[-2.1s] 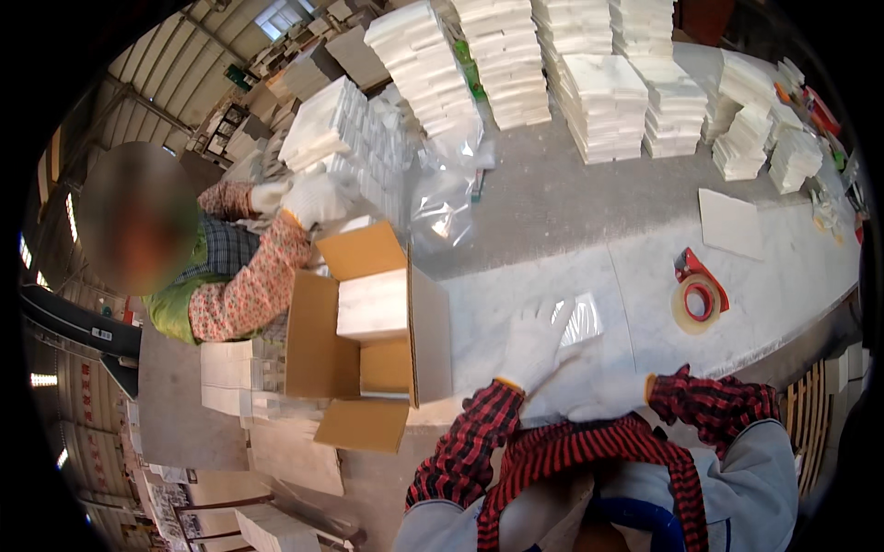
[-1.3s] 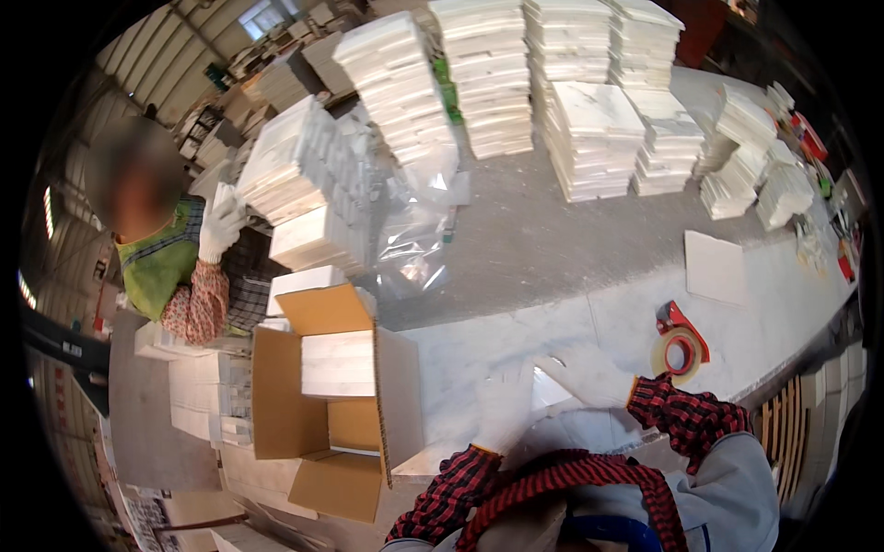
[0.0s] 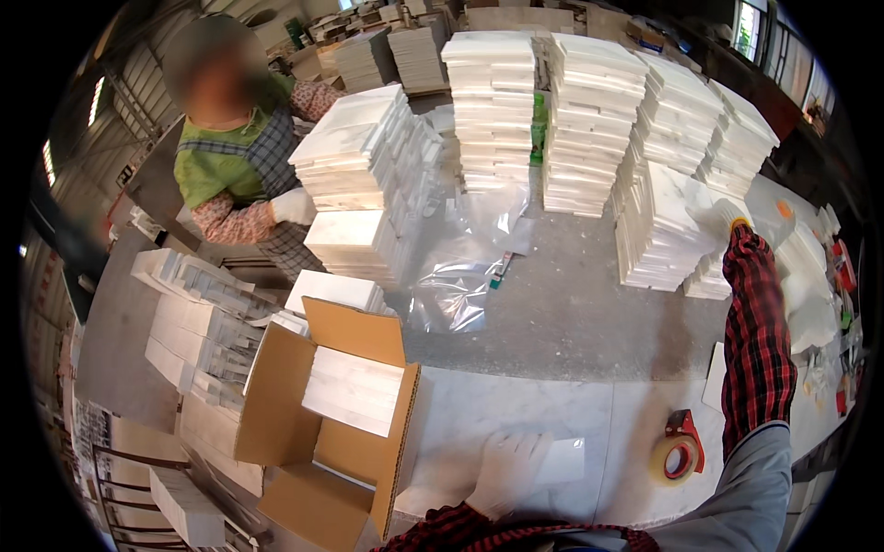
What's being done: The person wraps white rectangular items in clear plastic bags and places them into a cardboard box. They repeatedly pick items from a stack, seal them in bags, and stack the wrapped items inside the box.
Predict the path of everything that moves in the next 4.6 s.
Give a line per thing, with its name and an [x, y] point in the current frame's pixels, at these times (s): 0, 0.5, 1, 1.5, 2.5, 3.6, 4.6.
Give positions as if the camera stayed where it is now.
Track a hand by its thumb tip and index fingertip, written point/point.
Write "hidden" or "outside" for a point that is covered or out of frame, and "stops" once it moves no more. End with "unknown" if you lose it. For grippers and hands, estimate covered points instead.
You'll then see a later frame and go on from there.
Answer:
clear plastic sheet: [550, 472] [550, 472] [550, 472] [550, 472] [550, 472] [550, 472] [566, 493]
white marble tile: [702, 210] [703, 205] [761, 263] [569, 439] [556, 463] [543, 462] [554, 488]
left hand: [548, 469]/[548, 433] [540, 462]/[545, 437] [550, 466]/[543, 431] [544, 480]/[513, 427] [522, 475]/[532, 419] [516, 458]/[500, 434] [486, 520]/[477, 453]
right hand: [695, 212]/[717, 217] [693, 205]/[710, 221] [741, 228]/[746, 224] [576, 425]/[592, 410] [553, 457]/[550, 427] [581, 444]/[590, 409] [590, 497]/[585, 482]

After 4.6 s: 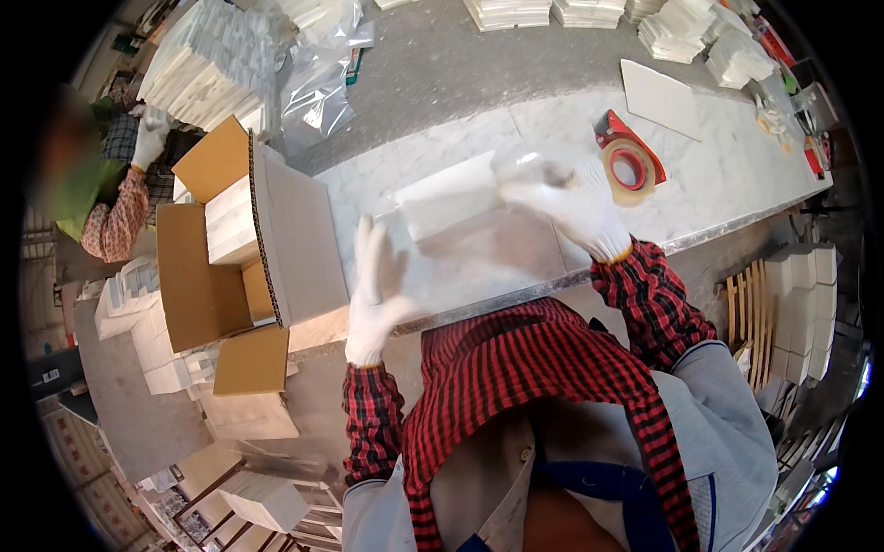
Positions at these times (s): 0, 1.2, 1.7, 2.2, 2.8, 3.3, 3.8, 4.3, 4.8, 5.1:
clear plastic sheet: [456, 186] [431, 169] [437, 176] [413, 139] [413, 139] [413, 139] [413, 139] [413, 139] [417, 119] [447, 187]
white marble tile: hidden hidden hidden outside outside [443, 204] [446, 200] [457, 196] stops
left hand: [422, 291]/[380, 223] [411, 177]/[405, 170] [413, 190]/[404, 177] [415, 201]/[408, 189] [413, 201]/[407, 188] [415, 186]/[409, 175] [409, 184]/[408, 176] [401, 175]/[401, 161] [376, 161]/[368, 151] [366, 223]/[357, 203]
right hand: [501, 190]/[489, 179] [435, 190]/[422, 169] [459, 165]/[471, 167] outside outside [479, 235]/[422, 196] [471, 212]/[430, 157] [506, 123]/[494, 134] [459, 125]/[448, 105] [532, 216]/[500, 206]

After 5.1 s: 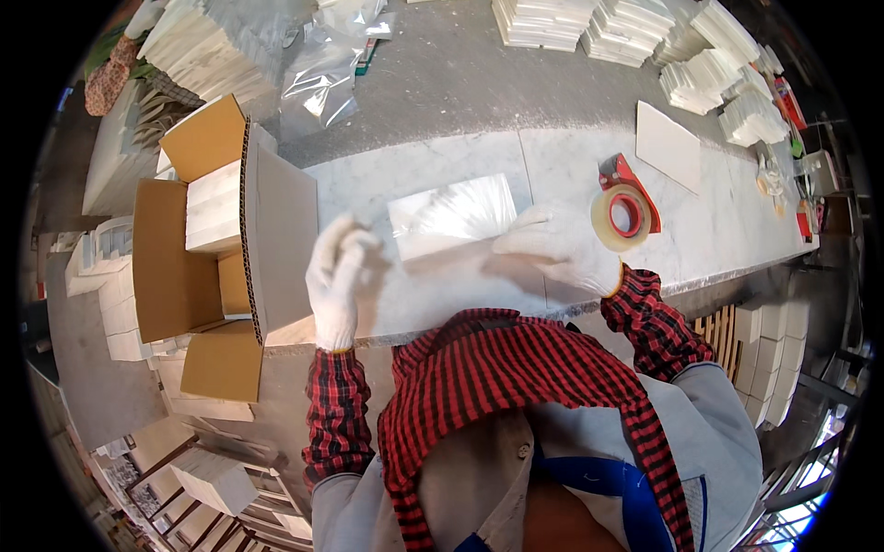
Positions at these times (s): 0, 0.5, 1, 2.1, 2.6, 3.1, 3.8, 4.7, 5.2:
stack of white tiles layered with plastic: [453, 221] [453, 221] [453, 221] [451, 217] [455, 254] [456, 252] [449, 249] [261, 399] [170, 298]
clear plastic sheet: [456, 224] [469, 233] [461, 229] [448, 217] [453, 253] [453, 253] [438, 259] [242, 424] [160, 309]
left hand: [356, 235]/[349, 209] [468, 240]/[462, 184] [453, 253]/[434, 184] [441, 226]/[394, 200] [454, 291]/[388, 219] [448, 301]/[391, 210] [448, 301]/[394, 214] [274, 443]/[203, 424] [172, 338]/[123, 272]
right hand: [526, 252]/[497, 240] [531, 264]/[524, 245] [498, 208]/[471, 181] [476, 190]/[481, 188] [483, 290]/[496, 211] [510, 236]/[523, 184] [479, 249]/[487, 177] [347, 421]/[230, 423] [207, 327]/[135, 284]

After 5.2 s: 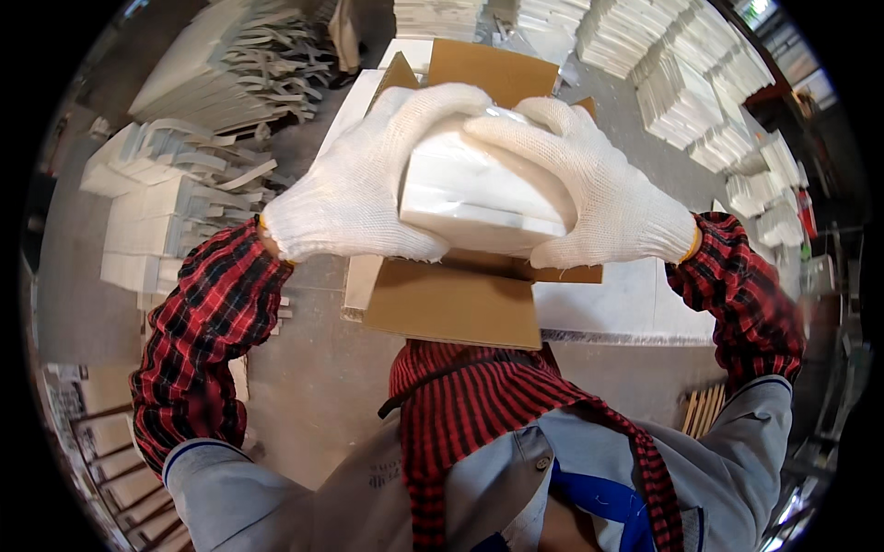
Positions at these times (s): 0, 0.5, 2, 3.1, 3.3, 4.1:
cardboard box: [470, 228] [470, 228] [470, 228] [491, 195] [506, 204] [623, 261]
stack of white tiles layered with plastic: [483, 186] [529, 212] [504, 223] stops
clear plastic sheet: [483, 186] [529, 212] [504, 223] stops
left hand: [433, 238]/[478, 106] [461, 234]/[526, 148] [444, 185]/[485, 116] [406, 254]/[402, 231] [435, 261]/[429, 239] [570, 226]/[543, 211]
right hand: [541, 240]/[476, 132] [571, 248]/[517, 158] [602, 206]/[583, 151] [555, 138]/[550, 133] [574, 165]/[566, 151] [652, 260]/[656, 201]

